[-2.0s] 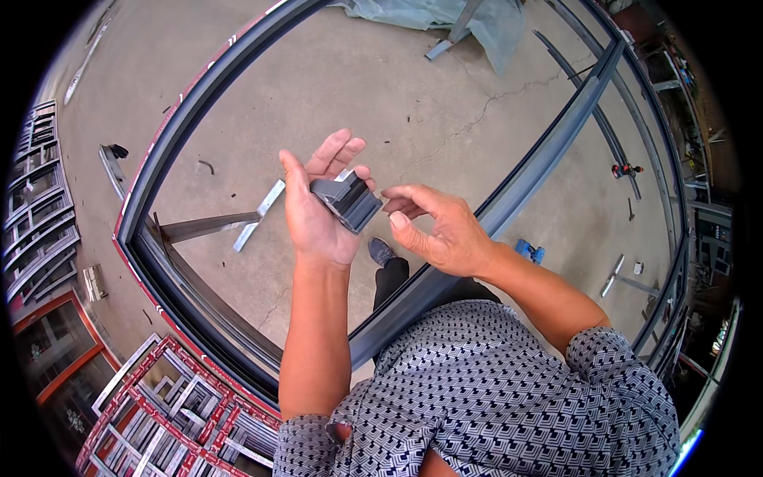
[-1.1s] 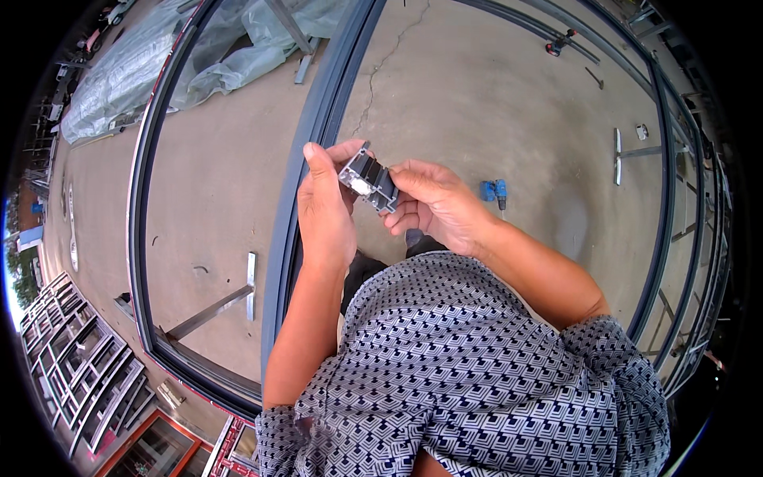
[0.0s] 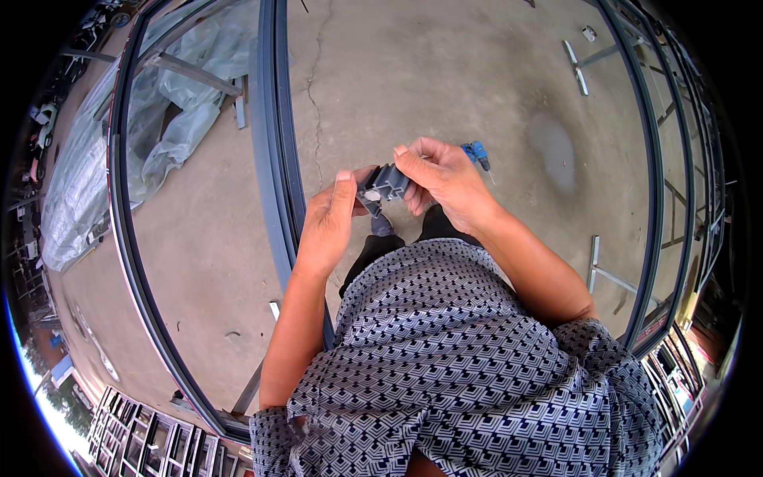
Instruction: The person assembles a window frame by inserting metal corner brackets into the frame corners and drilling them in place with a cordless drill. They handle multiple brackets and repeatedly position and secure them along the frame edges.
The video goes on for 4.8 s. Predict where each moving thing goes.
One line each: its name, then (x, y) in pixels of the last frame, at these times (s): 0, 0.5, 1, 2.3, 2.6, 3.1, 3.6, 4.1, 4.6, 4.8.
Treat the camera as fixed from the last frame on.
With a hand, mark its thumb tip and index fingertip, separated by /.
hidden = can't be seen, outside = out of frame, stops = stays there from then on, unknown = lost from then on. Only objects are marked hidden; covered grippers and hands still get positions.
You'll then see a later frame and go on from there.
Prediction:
grey aluminium profile bracket: (384, 185) (368, 177) (342, 157) (373, 144) (384, 148) (383, 181) (376, 198) (377, 226) (376, 200) (384, 180)
blue cordless drill: (477, 154) (477, 154) (477, 154) (477, 154) (477, 154) (477, 154) (477, 154) (442, 169) (434, 167) (432, 158)
left hand: (344, 169)/(372, 174) (343, 180)/(371, 191) (319, 174)/(348, 173) (354, 178)/(374, 183) (374, 186)/(390, 192) (376, 182)/(397, 203) (377, 191)/(387, 208) (381, 221)/(380, 237) (385, 197)/(380, 210) (393, 180)/(387, 190)
right hand: (399, 147)/(403, 171) (398, 126)/(398, 158) (369, 173)/(371, 198) (402, 160)/(407, 183) (404, 163)/(406, 182) (400, 182)/(406, 196) (395, 185)/(399, 206) (443, 202)/(457, 195) (443, 201)/(448, 190) (442, 200)/(435, 192)

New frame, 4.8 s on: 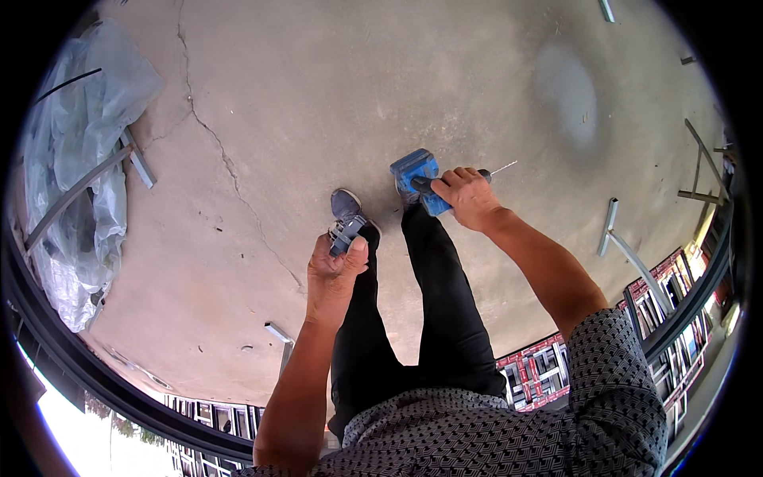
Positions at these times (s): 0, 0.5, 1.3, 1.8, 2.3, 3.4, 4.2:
grey aluminium profile bracket: (346, 234) (258, 462) hidden hidden hidden (77, 325) (80, 323)
blue cordless drill: (429, 185) outside hidden hidden hidden (42, 282) (61, 259)
left hand: (360, 241)/(358, 239) outside/(314, 411) unknown
right hand: (453, 197)/(440, 186) (414, 460)/(403, 465) outside unknown

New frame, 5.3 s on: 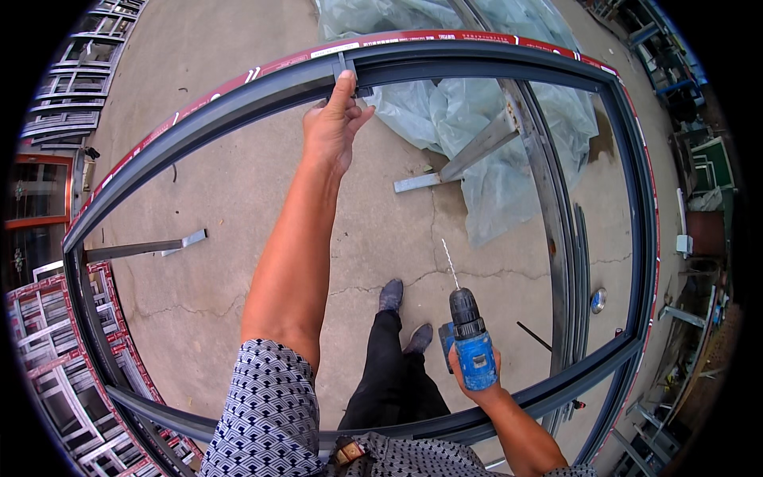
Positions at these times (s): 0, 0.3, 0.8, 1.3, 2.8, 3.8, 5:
blue cordless drill: (471, 346) (469, 346) (468, 346) (468, 345) (400, 207) (375, 173) (376, 172)
left hand: (349, 76)/(355, 85) (351, 73)/(347, 98) (350, 81)/(305, 70) (347, 88)/(359, 61) (330, 95)/(355, 56) stops
right hand: (449, 357)/(456, 345) (447, 356)/(455, 344) (445, 355)/(455, 344) (446, 354)/(454, 343) (381, 219)/(395, 189) (363, 187)/(381, 168) (370, 183)/(379, 161)

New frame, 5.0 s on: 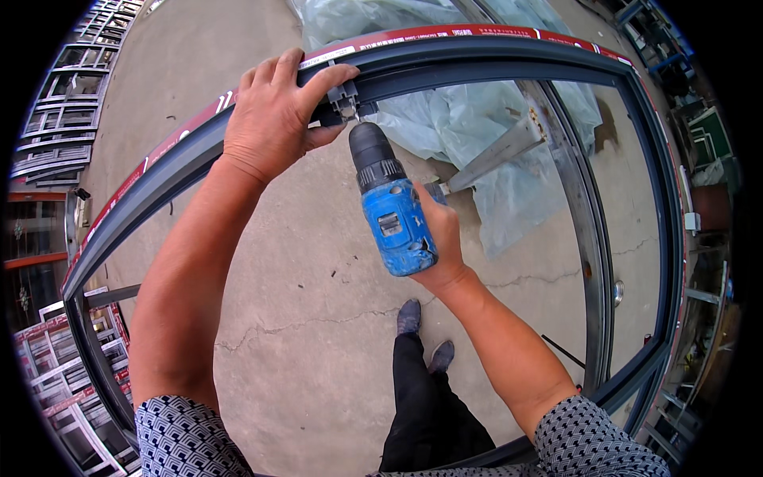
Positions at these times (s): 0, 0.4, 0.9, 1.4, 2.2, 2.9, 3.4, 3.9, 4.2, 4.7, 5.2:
blue cordless drill: (392, 209) (394, 208) (395, 205) (393, 206) (388, 183) (389, 181) (388, 179) (384, 173) (389, 186) (401, 221) (412, 241)
right hand: (386, 222)/(395, 194) (389, 220)/(396, 193) (383, 223)/(403, 200) (380, 221)/(402, 201) (377, 204)/(395, 182) (377, 200)/(397, 176) (376, 199)/(398, 176) (375, 194)/(395, 173) (380, 205)/(401, 185) (390, 235)/(406, 207) (401, 244)/(414, 221)

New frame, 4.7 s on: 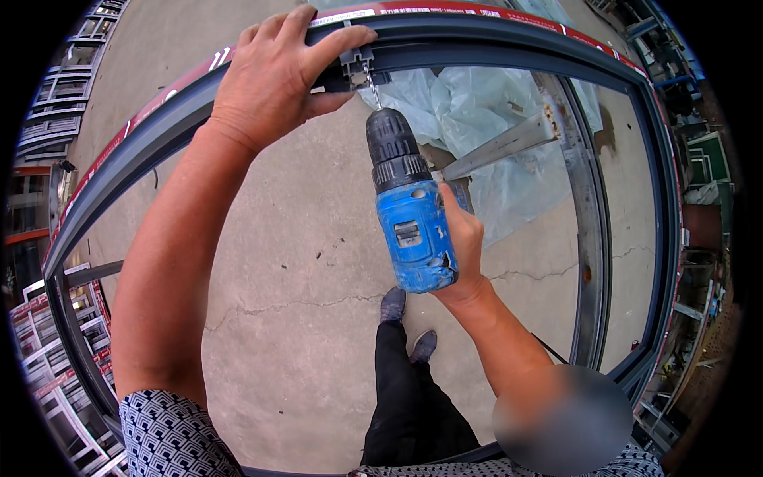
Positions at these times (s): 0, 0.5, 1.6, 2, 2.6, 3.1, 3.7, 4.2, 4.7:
blue cordless drill: (409, 211) (418, 233) (397, 225) (384, 215) (381, 197) (381, 197) (381, 195) stops
right hand: (395, 226)/(416, 196) (406, 236)/(423, 212) (388, 227)/(402, 204) (376, 218)/(393, 195) (372, 200)/(391, 189) (374, 201)/(393, 191) (375, 201)/(396, 189) (377, 201)/(398, 192) (375, 198)/(399, 186)

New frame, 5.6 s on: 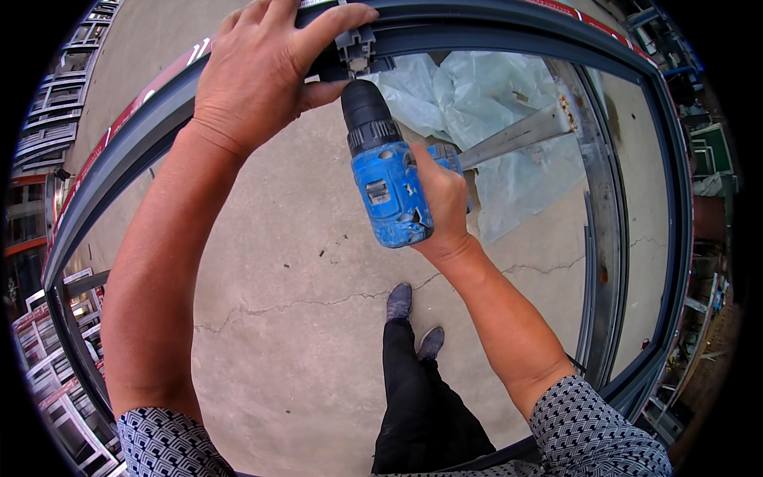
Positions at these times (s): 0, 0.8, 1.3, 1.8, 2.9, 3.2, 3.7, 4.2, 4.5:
grey aluminium profile bracket: (356, 49) (357, 49) (355, 48) (355, 49) (343, 59) (363, 155) (376, 417) (491, 465) (498, 471)
blue cordless drill: (386, 174) (386, 173) (384, 173) (382, 165) (443, 352) (510, 394) (596, 454) outside outside
left hand: (331, 84)/(361, 13) (334, 82)/(364, 10) (330, 80)/(361, 11) (325, 72)/(356, 13) (315, 75)/(357, 12) (353, 170)/(367, 102) (398, 428)/(364, 393) (481, 474)/(503, 454) (483, 476)/(523, 460)
right hand: (377, 186)/(403, 170) (375, 188)/(402, 167) (372, 186)/(401, 167) (372, 183)/(400, 165) (444, 353)/(458, 330) (495, 407)/(523, 374) (565, 476)/(591, 464) outside/(559, 474) outside

